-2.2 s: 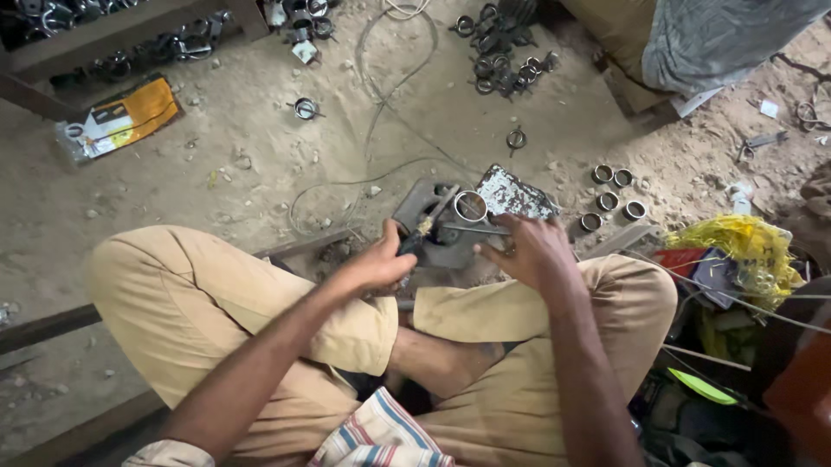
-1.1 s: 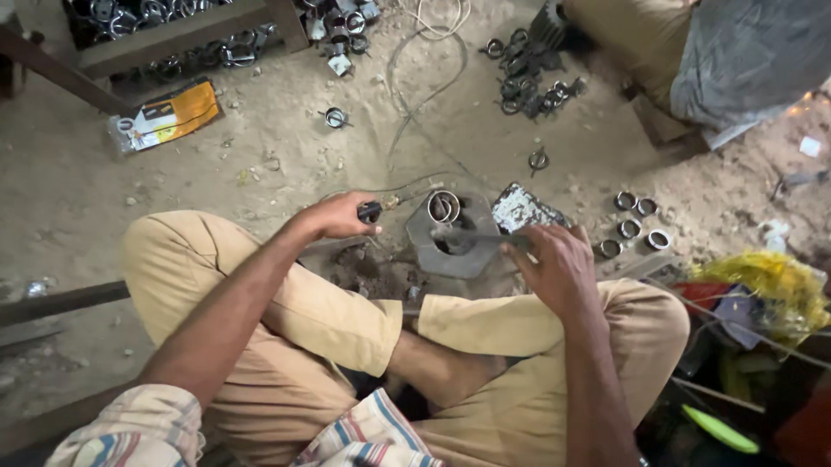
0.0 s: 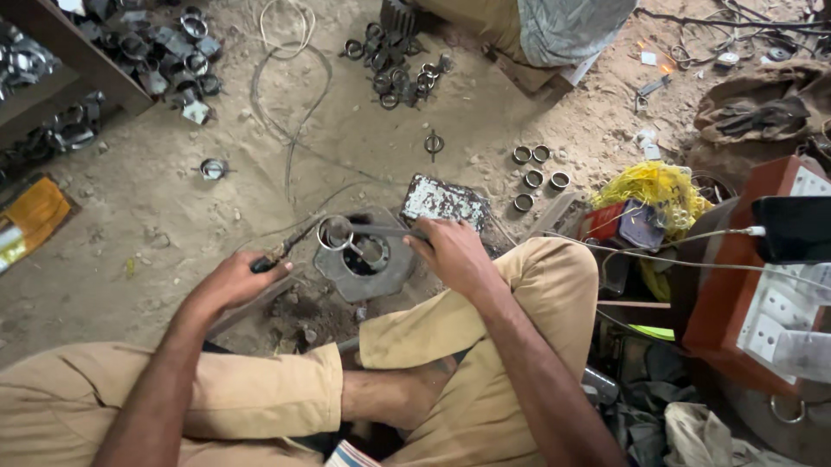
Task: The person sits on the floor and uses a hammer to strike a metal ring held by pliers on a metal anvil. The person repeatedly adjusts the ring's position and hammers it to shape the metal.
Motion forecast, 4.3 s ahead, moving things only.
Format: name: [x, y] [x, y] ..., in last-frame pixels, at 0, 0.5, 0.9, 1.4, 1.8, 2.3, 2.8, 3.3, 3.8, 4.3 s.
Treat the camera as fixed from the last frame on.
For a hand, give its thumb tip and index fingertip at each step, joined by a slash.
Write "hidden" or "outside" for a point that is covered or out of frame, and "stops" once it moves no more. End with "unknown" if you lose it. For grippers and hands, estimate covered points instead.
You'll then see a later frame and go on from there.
pliers with wrapped handles: [282, 249] [288, 239] [294, 238] [294, 237] [291, 237] [265, 228] stops
metal ring with cross pin: [335, 232] [340, 223] [348, 221] [347, 222] [343, 223] [317, 207] stops
left hand: [286, 270]/[273, 272] [293, 262]/[280, 251] [294, 258]/[274, 256] [293, 260]/[276, 260] [293, 260]/[274, 262] [263, 258]/[249, 253] [261, 261]/[255, 254] stops

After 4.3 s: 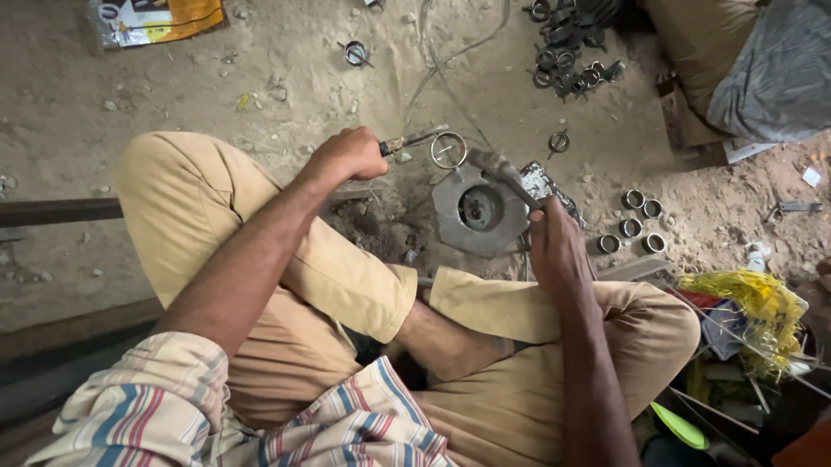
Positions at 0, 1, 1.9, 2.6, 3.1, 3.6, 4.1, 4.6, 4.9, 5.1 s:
ball-peen hammer: [522, 193] [519, 203] [558, 178] [565, 187] [559, 186] [517, 184] [525, 185] [538, 180] [571, 178] [567, 181]
pliers with wrapped handles: [395, 144] [403, 138] [426, 140] [427, 140] [429, 145] [429, 146] [430, 145] [425, 140] [414, 132] [410, 127]
metal ring with cross pin: [448, 149] [456, 149] [480, 164] [478, 164] [480, 167] [477, 168] [481, 158] [476, 155] [474, 133] [467, 115]
left hand: [371, 166]/[365, 158] [382, 156]/[378, 148] [399, 123]/[414, 113] [395, 123]/[407, 117] [399, 127]/[412, 120] [399, 126]/[413, 119] [401, 126]/[414, 120] [404, 122]/[407, 121] [390, 156]/[394, 143] [393, 157]/[394, 145]
right hand: [534, 213]/[538, 216] [553, 206]/[546, 230] [575, 226]/[581, 189] [569, 236]/[578, 198] [558, 237]/[567, 199] [544, 238]/[546, 199] [550, 242]/[548, 198] [554, 236]/[558, 195] [572, 227]/[585, 191] [564, 225]/[582, 193]

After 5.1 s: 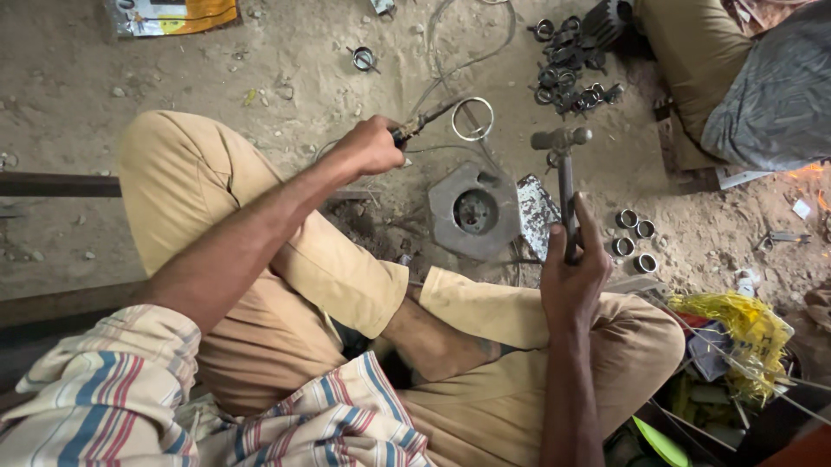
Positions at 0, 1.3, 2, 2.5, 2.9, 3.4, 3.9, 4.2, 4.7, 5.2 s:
ball-peen hammer: [566, 184] [531, 194] [547, 192] [538, 196] [533, 197] [524, 202] [560, 184] [566, 178] [546, 178] [528, 181]
pliers with wrapped handles: [414, 127] [432, 142] [439, 131] [441, 144] [441, 160] [434, 153] [418, 146] [420, 163] [421, 171] [413, 155]
metal ring with cross pin: [471, 118] [506, 145] [529, 142] [514, 148] [508, 153] [495, 155] [490, 139] [492, 163] [482, 186] [482, 157]
left hand: [397, 155]/[398, 144] [433, 155]/[432, 155] [414, 127]/[473, 101] [421, 134]/[472, 119] [424, 170]/[438, 138] [417, 132]/[428, 129] [392, 153]/[409, 145] [397, 172]/[425, 155] [404, 171]/[422, 164] [391, 159]/[426, 138]
right hand: [561, 227]/[580, 197] [541, 227]/[548, 195] [550, 220]/[560, 193] [544, 224]/[553, 197] [542, 223]/[546, 197] [541, 230]/[539, 203] [568, 223]/[576, 192] [573, 220]/[583, 185] [562, 232]/[570, 192] [549, 233]/[554, 193]

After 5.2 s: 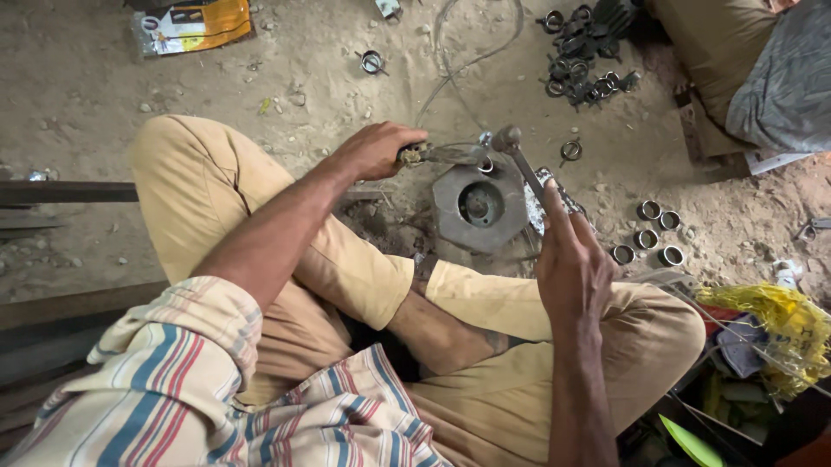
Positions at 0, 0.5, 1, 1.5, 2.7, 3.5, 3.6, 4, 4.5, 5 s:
ball-peen hammer: [527, 174] [532, 168] [541, 167] [548, 171] [524, 172] [570, 176] [529, 174] [560, 170] [520, 166] [568, 181]
metal ring with cross pin: [484, 153] [487, 156] [490, 158] [490, 159] [487, 160] [490, 163] [486, 163] [474, 146] [480, 149] [481, 125]
left hand: [393, 159]/[427, 137] [397, 160]/[430, 142] [397, 161]/[428, 148] [395, 160]/[422, 152] [399, 159]/[425, 154] [399, 164]/[422, 161] [407, 162]/[427, 157] [386, 152]/[417, 140] [400, 143]/[411, 147] [400, 152]/[424, 132]
right hand: [551, 225]/[554, 184] [552, 224]/[555, 183] [556, 225]/[563, 183] [561, 222]/[569, 186] [552, 227]/[554, 190] [571, 224]/[580, 188] [554, 229]/[553, 189] [569, 225]/[579, 187] [546, 220]/[547, 179] [548, 227]/[572, 189]

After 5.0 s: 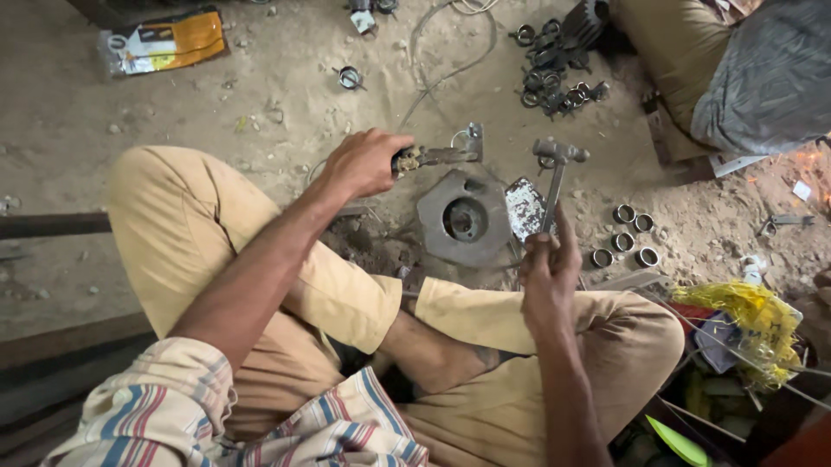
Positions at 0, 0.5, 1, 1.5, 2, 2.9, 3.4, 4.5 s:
ball-peen hammer: [553, 195] [557, 190] [530, 179] [511, 181] [523, 179] [576, 178] [552, 191] [566, 197]
pliers with wrapped handles: [410, 158] [411, 154] [415, 153] [414, 154] [417, 153] [423, 155] [429, 170] [433, 170]
metal ring with cross pin: [467, 140] [467, 131] [475, 124] [468, 131] [473, 129] [473, 127] [478, 148] [479, 148]
left hand: [388, 167]/[411, 147] [398, 166]/[409, 149] [403, 168]/[413, 146] [403, 171]/[416, 143] [401, 170]/[409, 152] [408, 177]/[417, 153] [411, 187]/[423, 166] [413, 189]/[425, 169]
right hand: [535, 239]/[557, 202] [527, 239]/[554, 203] [513, 232]/[535, 195] [506, 236]/[526, 192] [511, 240]/[535, 193] [549, 236]/[580, 196] [539, 247]/[558, 208] [546, 244]/[569, 209]

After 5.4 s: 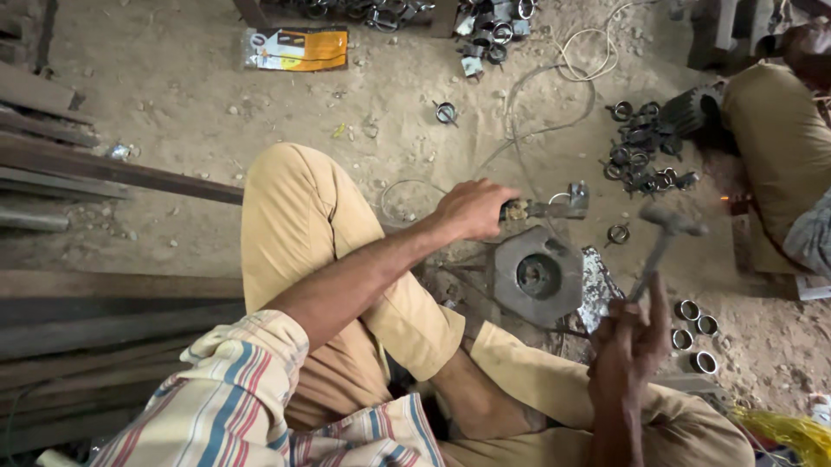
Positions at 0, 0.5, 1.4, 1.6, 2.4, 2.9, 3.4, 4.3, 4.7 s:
ball-peen hammer: [653, 259] [652, 259] [612, 254] [664, 265] [633, 254] [691, 274] [681, 270] [632, 264] [620, 261]
metal ring with cross pin: [570, 200] [569, 198] [564, 196] [563, 192] [571, 201] [603, 189] [595, 219] [595, 205] [595, 196]
left hand: [497, 222]/[512, 208] [494, 220]/[508, 206] [485, 221]/[510, 192] [489, 217]/[511, 190] [498, 223]/[516, 203] [532, 225]/[535, 197] [523, 239]/[532, 217] [521, 229]/[527, 204] [530, 230]/[534, 200]
right hand: [622, 309]/[654, 278] [623, 309]/[655, 277] [600, 302]/[624, 269] [625, 308]/[661, 279] [612, 306]/[639, 272] [645, 318]/[693, 290] [646, 318]/[685, 291] [617, 314]/[642, 279] [608, 311]/[631, 277]

